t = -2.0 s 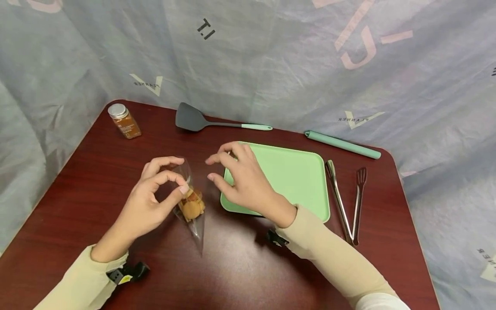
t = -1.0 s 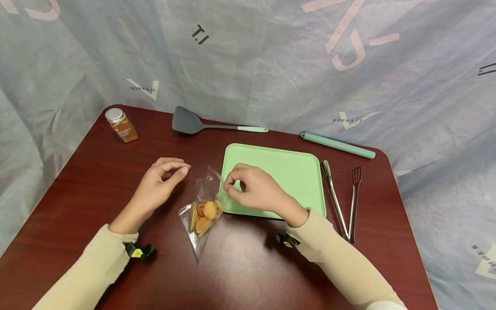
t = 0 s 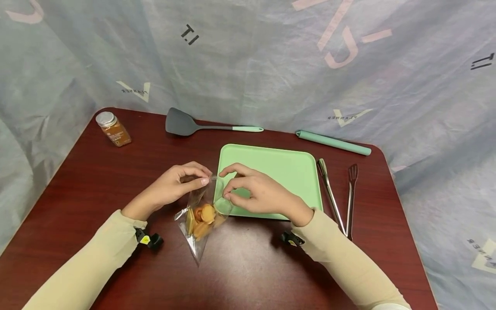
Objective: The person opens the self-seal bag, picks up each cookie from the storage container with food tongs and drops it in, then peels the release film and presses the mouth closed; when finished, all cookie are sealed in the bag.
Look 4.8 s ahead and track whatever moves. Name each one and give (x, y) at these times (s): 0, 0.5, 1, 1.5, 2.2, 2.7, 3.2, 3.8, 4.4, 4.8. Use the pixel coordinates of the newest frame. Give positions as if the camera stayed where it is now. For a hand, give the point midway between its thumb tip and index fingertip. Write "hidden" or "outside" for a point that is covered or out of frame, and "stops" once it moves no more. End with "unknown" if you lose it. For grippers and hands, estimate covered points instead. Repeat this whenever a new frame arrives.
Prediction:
clear self-seal bag with cookies: (201, 217) (200, 213) (203, 215) (205, 217) (205, 216) (205, 217) (200, 207) (194, 205) (195, 197) (195, 197)
thin clear release film strip: hidden hidden hidden hidden hidden hidden (224, 191) (257, 248) (264, 289) (237, 277)
left hand: (212, 182) (203, 182) (207, 194) (211, 197) (213, 197) (205, 193) (187, 184) (181, 172) (185, 172) (189, 173)
right hand: (230, 198) (220, 183) (210, 188) (215, 191) (216, 192) (224, 186) (246, 193) (281, 264) (272, 284) (257, 257)

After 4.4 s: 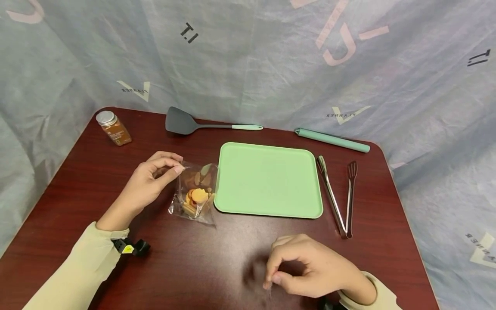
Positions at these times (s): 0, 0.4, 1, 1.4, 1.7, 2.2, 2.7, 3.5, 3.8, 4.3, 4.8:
clear self-seal bag with cookies: (195, 195) (196, 195) (196, 193) (193, 191) (195, 190) (196, 189) (198, 194) (199, 204) (198, 205) (200, 202) (199, 170)
thin clear release film strip: (265, 282) (238, 272) stops
left hand: (185, 169) (189, 171) (183, 168) (178, 170) (183, 175) (178, 174) (179, 183) (192, 207) (192, 207) (184, 210) (166, 179)
right hand: (273, 277) (257, 253) (215, 203) (220, 196) (222, 192) (222, 188) (205, 205) (228, 182) (197, 176) (207, 178) (237, 154)

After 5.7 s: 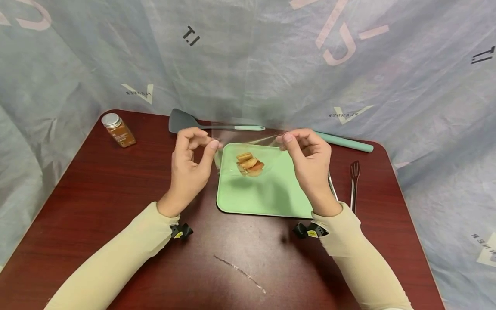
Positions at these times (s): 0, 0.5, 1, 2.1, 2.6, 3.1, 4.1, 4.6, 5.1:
clear self-seal bag with cookies: (249, 155) (261, 155) (261, 156) (259, 164) (246, 166) (246, 168) (256, 171) (237, 200) (274, 214)
left hand: (215, 140) (232, 140) (232, 138) (232, 142) (240, 143) (236, 140) (231, 145) (250, 163) (271, 172)
right hand: (289, 136) (307, 135) (303, 134) (304, 143) (281, 151) (279, 162) (296, 162) (282, 182) (270, 188)

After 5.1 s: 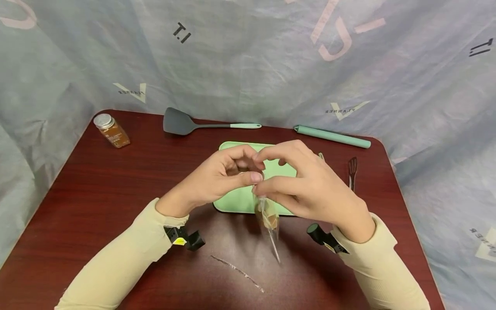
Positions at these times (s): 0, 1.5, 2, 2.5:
clear self-seal bag with cookies: (267, 215) (220, 188) (199, 155) (186, 191)
left hand: (265, 171) (213, 165) (178, 141) (174, 158)
right hand: (262, 189) (259, 177) (225, 160) (217, 174)

